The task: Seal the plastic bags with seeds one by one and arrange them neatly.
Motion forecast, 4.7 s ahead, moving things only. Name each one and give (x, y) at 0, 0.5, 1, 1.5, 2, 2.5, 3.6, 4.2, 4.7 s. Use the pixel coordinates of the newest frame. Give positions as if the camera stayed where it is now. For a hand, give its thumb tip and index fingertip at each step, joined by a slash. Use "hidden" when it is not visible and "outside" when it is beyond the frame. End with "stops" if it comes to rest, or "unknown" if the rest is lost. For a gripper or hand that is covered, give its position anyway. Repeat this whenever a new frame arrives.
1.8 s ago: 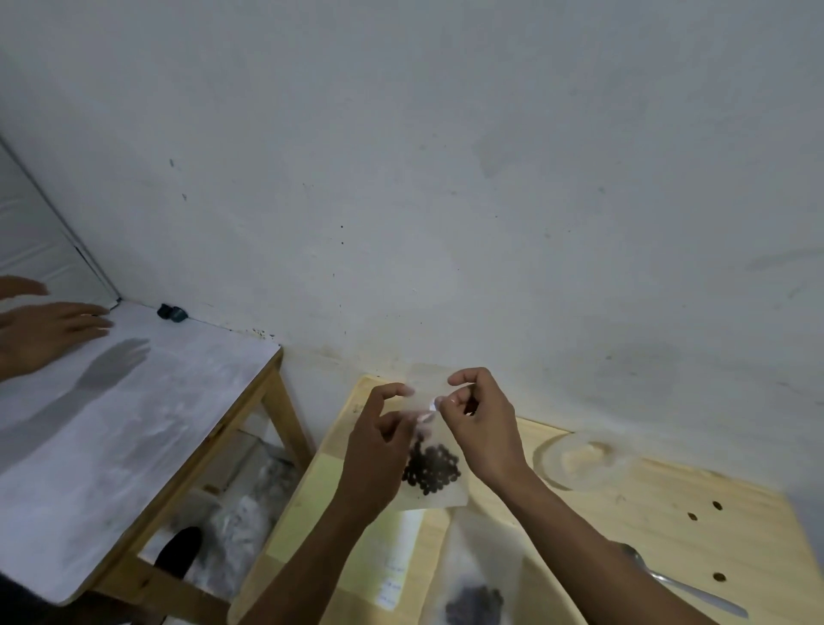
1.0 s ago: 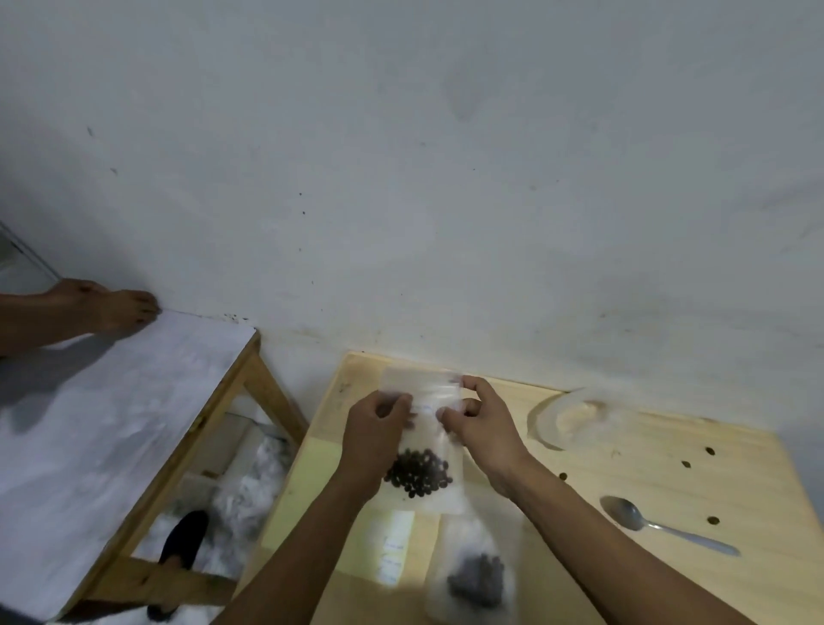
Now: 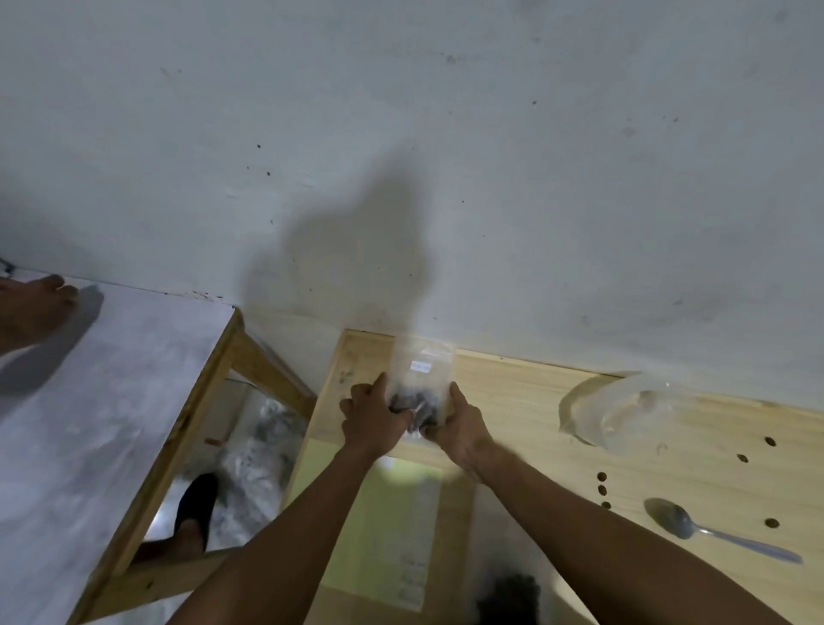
clear plastic bag of seeds: (509, 567) (509, 567) (514, 578) (449, 562) (286, 572) (316, 557) (459, 493) (460, 477) (452, 466)
small white label: hidden hidden hidden hidden hidden hidden (464, 435) (453, 417) (454, 434)
left hand: (410, 414)/(389, 378) (398, 438)/(393, 415) (476, 565)/(473, 562) (411, 546)/(407, 518) (246, 579)/(227, 551) (273, 554)/(257, 529) (428, 468)/(427, 441) (424, 456)/(418, 430) (434, 421)/(433, 427)
right hand: (427, 432)/(441, 395) (532, 470)/(536, 437) (565, 589)/(561, 596) (491, 529)/(482, 535) (412, 551)/(400, 534) (410, 547)/(409, 546) (473, 432)/(486, 416) (457, 423)/(496, 380) (476, 445)/(476, 414)

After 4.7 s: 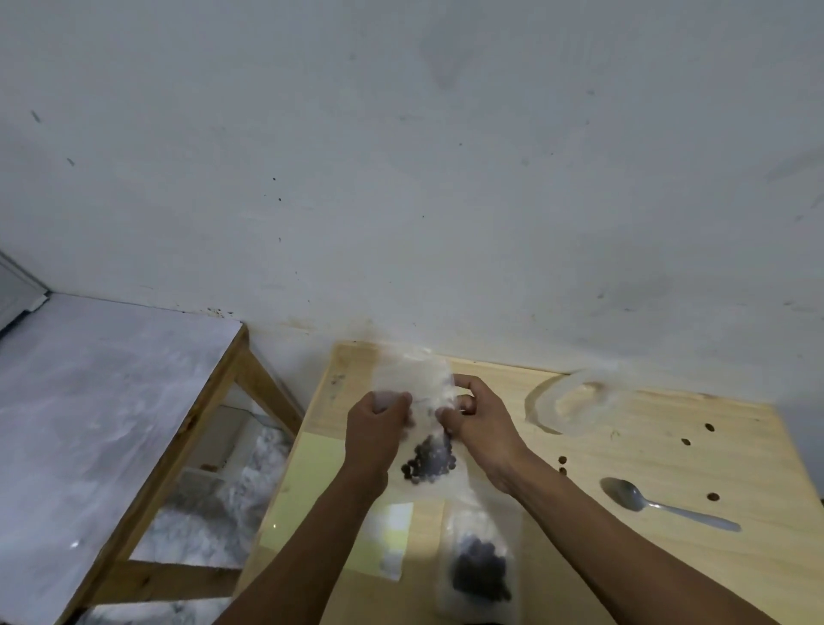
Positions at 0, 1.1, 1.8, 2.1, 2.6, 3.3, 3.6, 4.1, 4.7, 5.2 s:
clear plastic bag of seeds: (421, 430) (402, 384) stops
clear plastic bag of seeds: (480, 549) (480, 549) (480, 549) (482, 540) (351, 518) (286, 522) (355, 458) (437, 419) (435, 432) (433, 451)
small white label: (424, 406) (404, 364) stops
small white label: hidden hidden hidden hidden hidden hidden (415, 442) (449, 380) (434, 387) (432, 417)
left hand: (406, 395)/(406, 402) (403, 385)/(371, 381) (447, 529)/(435, 531) (461, 549)/(451, 519) (312, 521)/(316, 512) (249, 525)/(252, 516) (322, 452)/(326, 442) (403, 408)/(426, 386) (411, 404)/(416, 392) (413, 407)/(417, 413)
right hand: (440, 412)/(440, 386) (399, 407)/(420, 398) (525, 543)/(525, 546) (521, 554)/(519, 531) (404, 495)/(404, 512) (397, 524)/(394, 530) (430, 434)/(417, 435) (451, 371)/(462, 358) (437, 380)/(463, 351) (441, 416)/(448, 381)

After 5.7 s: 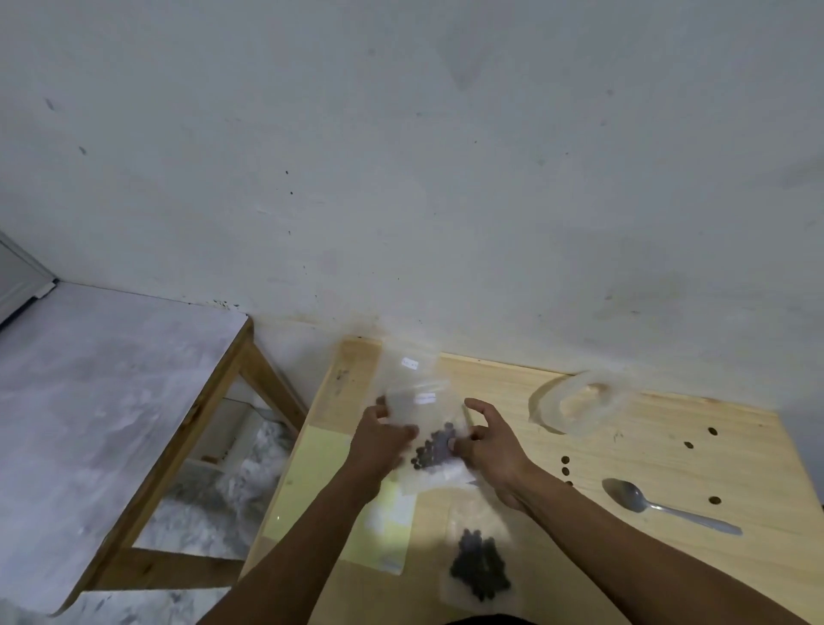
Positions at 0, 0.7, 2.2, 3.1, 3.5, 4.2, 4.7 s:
clear plastic bag of seeds: (431, 432) (404, 376) (398, 392) (398, 392) hidden hidden hidden
clear plastic bag of seeds: (480, 545) (480, 545) (364, 529) (313, 494) (399, 425) (431, 402) (427, 430)
small white label: (426, 398) (408, 353) (403, 365) (403, 365) hidden hidden hidden
small white label: hidden hidden hidden (400, 468) (407, 385) (428, 363) (427, 384)
left hand: (416, 425)/(396, 411) (401, 392)/(372, 375) (321, 518)/(332, 512) (270, 483)/(279, 476) (360, 406)/(373, 396) (391, 386)/(407, 378) (417, 384)/(419, 389)
right hand: (452, 451)/(461, 406) (404, 405)/(433, 375) (435, 515)/(426, 515) (405, 470)/(402, 475) (408, 385)/(414, 369) (429, 363)/(472, 318) (438, 386)/(439, 383)

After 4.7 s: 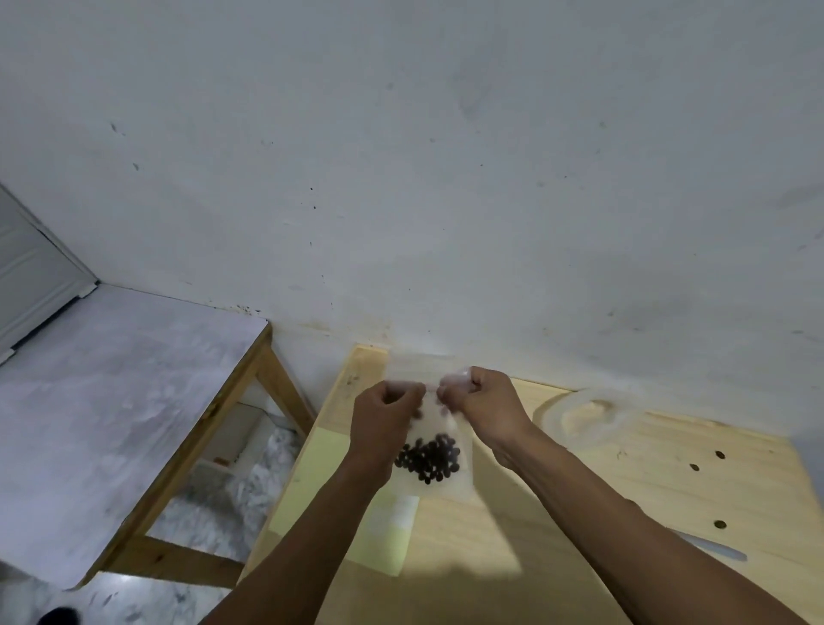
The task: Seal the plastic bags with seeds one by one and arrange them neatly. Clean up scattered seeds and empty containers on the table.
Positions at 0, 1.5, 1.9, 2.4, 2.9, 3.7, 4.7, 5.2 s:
clear plastic bag of seeds: (429, 432) (406, 390) stops
small white label: (431, 389) (416, 364) stops
loose dark seeds: hidden hidden hidden hidden (593, 522) (695, 588) (629, 538) (628, 530)
left hand: (421, 387)/(423, 392) (488, 454)/(482, 416) (515, 522)/(497, 464) (513, 528)/(496, 474) stops
right hand: (440, 391)/(442, 388) (543, 480)/(538, 465) (583, 510)/(566, 501) (587, 520)/(572, 511) (583, 524)/(571, 517) (677, 583)/(675, 581) (619, 548)/(617, 540) (616, 534)/(610, 542)

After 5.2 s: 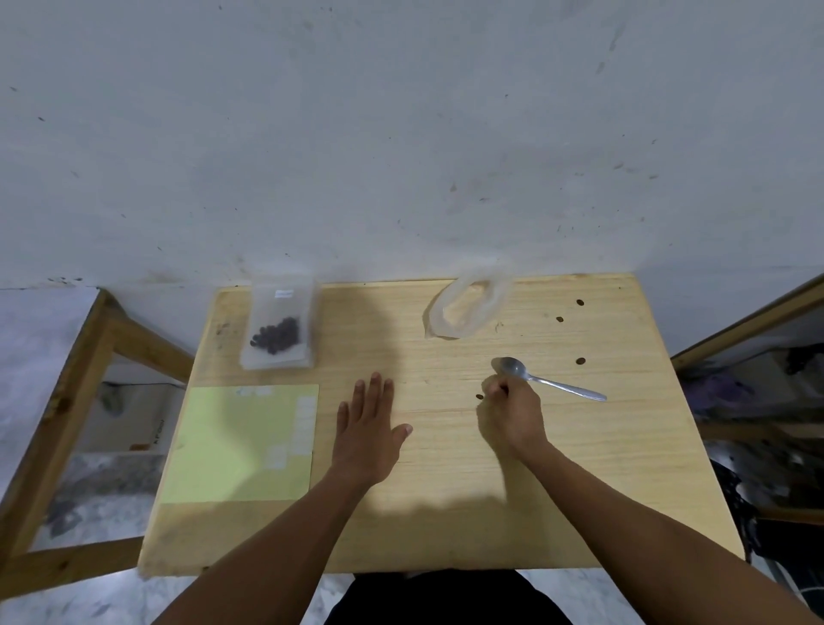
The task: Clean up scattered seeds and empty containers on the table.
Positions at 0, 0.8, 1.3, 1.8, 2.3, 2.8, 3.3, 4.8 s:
loose dark seeds: (498, 390) (495, 392) (607, 363) (596, 352) (605, 297) (594, 299) (570, 312) hidden
left hand: (407, 421)/(385, 376) (405, 420)/(383, 376) (470, 392)/(436, 354) (478, 393)/(437, 353) (477, 394)/(438, 353) (479, 394)/(437, 353) (477, 393)/(437, 352) (585, 467)/(566, 416)
right hand: (495, 396)/(489, 404) (487, 394)/(482, 402) (595, 357)/(594, 363) (592, 353)/(593, 361) (594, 296)/(593, 297) (584, 302)/(584, 311) (560, 317)/(562, 319) (781, 535)/(770, 523)

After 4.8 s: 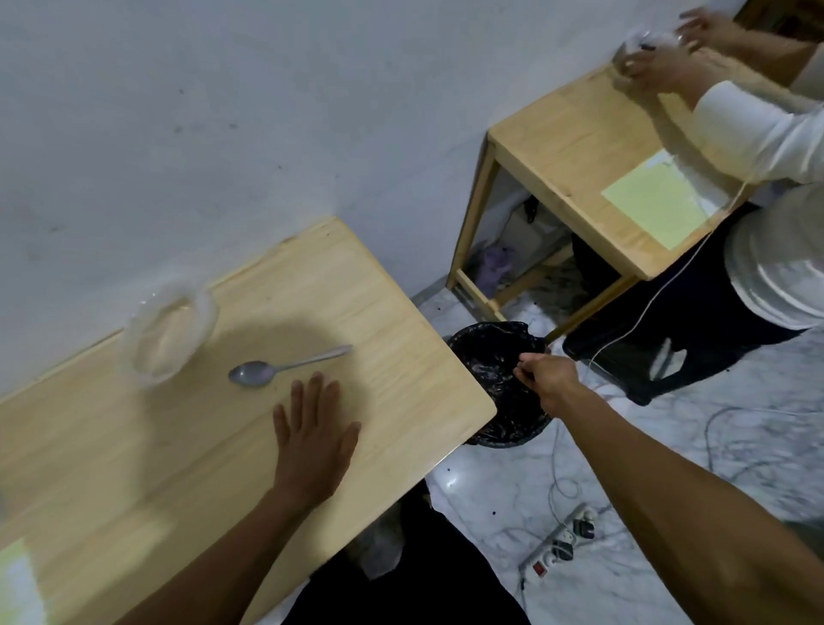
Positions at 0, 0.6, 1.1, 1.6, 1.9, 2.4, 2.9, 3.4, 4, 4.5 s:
empty clear plastic container: (169, 332) (169, 332) (169, 332) (171, 339) (210, 320) (464, 258) (518, 341) hidden hidden hidden
metal spoon: (288, 366) (288, 366) (288, 366) (288, 366) (288, 366) (288, 366) (288, 366) (288, 366) (289, 371) (294, 298)
left hand: (352, 424)/(329, 384) (353, 424)/(318, 383) (240, 486)/(170, 478) (239, 494)/(157, 483) (239, 493)/(171, 474) (360, 437)/(319, 387) (365, 437)/(326, 386) (306, 451)/(252, 417) (192, 489)/(125, 478) (223, 466)/(154, 444)
right hand: (523, 369)/(514, 364) (485, 295)/(483, 293) (238, 318)/(244, 290) (208, 307)/(203, 291) (270, 308)/(259, 284) (499, 287)/(497, 274) (542, 352)/(570, 347) (404, 291)/(420, 263) (295, 367)/(301, 365) (298, 298)/(295, 298)

